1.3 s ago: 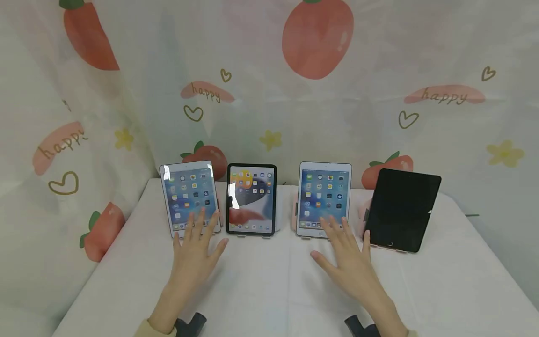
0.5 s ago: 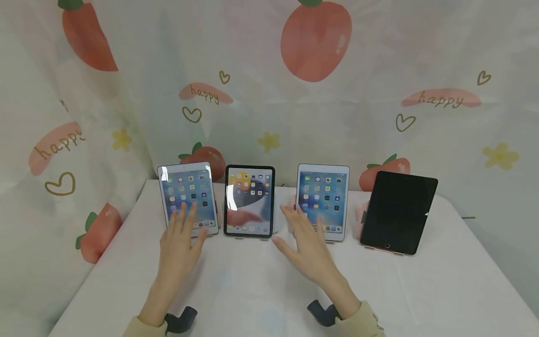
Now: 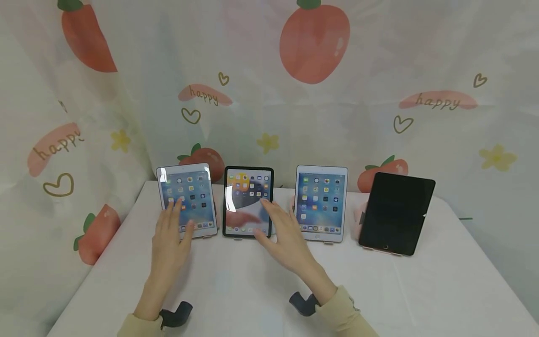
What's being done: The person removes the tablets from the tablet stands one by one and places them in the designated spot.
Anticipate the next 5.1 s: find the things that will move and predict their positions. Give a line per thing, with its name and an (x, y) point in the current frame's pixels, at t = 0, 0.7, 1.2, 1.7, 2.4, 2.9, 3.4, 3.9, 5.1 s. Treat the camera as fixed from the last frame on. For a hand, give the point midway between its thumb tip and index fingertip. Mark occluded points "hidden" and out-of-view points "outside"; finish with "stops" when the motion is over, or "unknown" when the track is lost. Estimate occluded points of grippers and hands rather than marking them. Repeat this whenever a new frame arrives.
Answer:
left hand: (197, 211) (184, 203) (175, 195) (168, 189) (166, 182) (168, 181) (168, 181) (167, 182) (160, 185)
right hand: (267, 215) (243, 203) (231, 193) (223, 184) (219, 178) (219, 175) (220, 175) (219, 175) (216, 179)

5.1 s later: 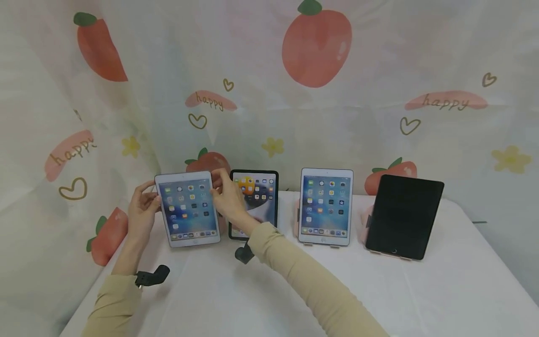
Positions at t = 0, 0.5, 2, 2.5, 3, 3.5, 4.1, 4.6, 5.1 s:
white tablet: (187, 209) (186, 222) (181, 272) (179, 282) (179, 287) (180, 289) stops
left hand: (167, 188) (167, 197) (169, 236) (168, 247) (170, 252) (171, 256) (174, 255) (173, 256) (178, 247)
right hand: (221, 182) (222, 192) (221, 235) (220, 245) (220, 250) (221, 254) (220, 257) (221, 257) (228, 253)

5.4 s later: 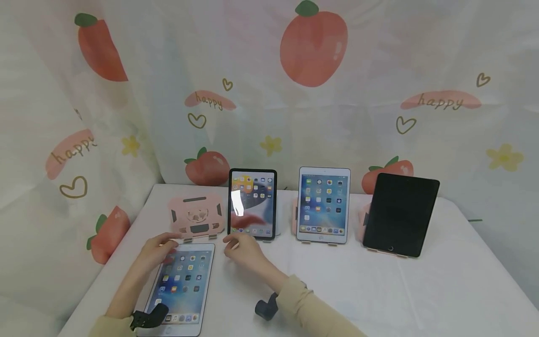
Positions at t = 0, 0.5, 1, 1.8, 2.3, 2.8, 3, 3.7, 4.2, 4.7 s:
left hand: (189, 237) (209, 224) (221, 214) (230, 197) (235, 186) (236, 180) (237, 177) (239, 176) (238, 178) (237, 180)
right hand: (235, 245) (252, 231) (267, 220) (283, 197) (286, 183) stops

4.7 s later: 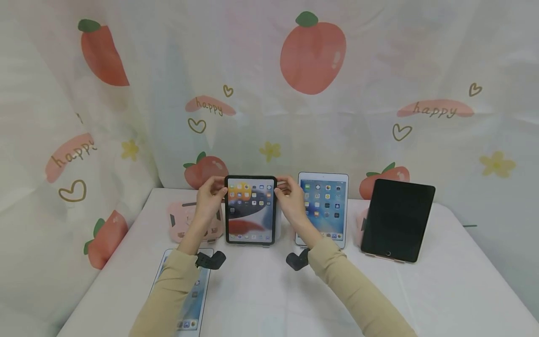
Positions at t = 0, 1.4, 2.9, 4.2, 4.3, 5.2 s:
black-framed tablet with lit screen: (250, 210) (250, 256) (250, 288) stops
left hand: (236, 184) (235, 221) (238, 251) (238, 254) (239, 253) (256, 248)
right hand: (284, 184) (288, 222) (287, 251) (286, 255) (286, 255) (302, 246)

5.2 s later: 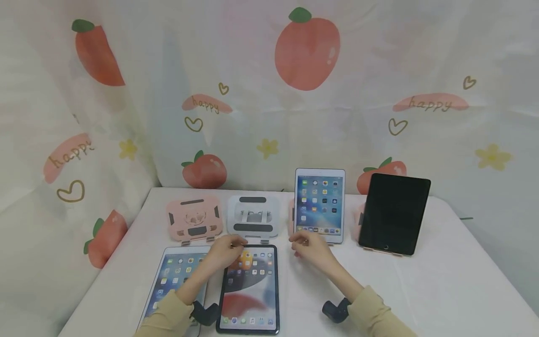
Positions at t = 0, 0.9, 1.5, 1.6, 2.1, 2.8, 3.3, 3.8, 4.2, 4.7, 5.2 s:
left hand: (255, 244) (280, 228) (290, 215) (291, 213) (298, 199) (304, 179) (305, 177) (306, 178) stops
right hand: (300, 242) (329, 226) (346, 208) (348, 204) (353, 189) (354, 179) (355, 177) (354, 177) (355, 177) (357, 180) (358, 183)

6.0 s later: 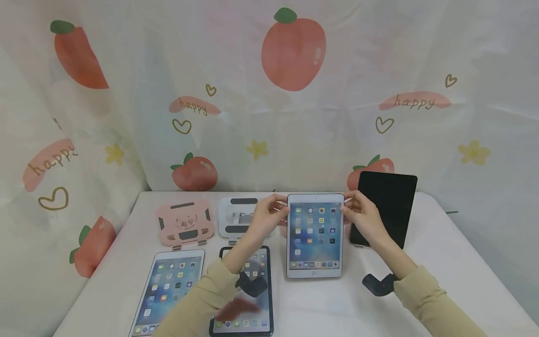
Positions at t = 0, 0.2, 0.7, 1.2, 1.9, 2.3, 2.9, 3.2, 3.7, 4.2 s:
white tablet: (315, 235) (317, 244) (316, 265) (316, 280) (315, 287) stops
left hand: (299, 205) (299, 211) (297, 226) (296, 239) (296, 247) (296, 249) (297, 254) (296, 253) (298, 249) (314, 242)
right hand: (350, 202) (351, 208) (349, 226) (347, 239) (344, 250) (345, 252) (344, 256) (345, 255) (347, 253) (365, 250)

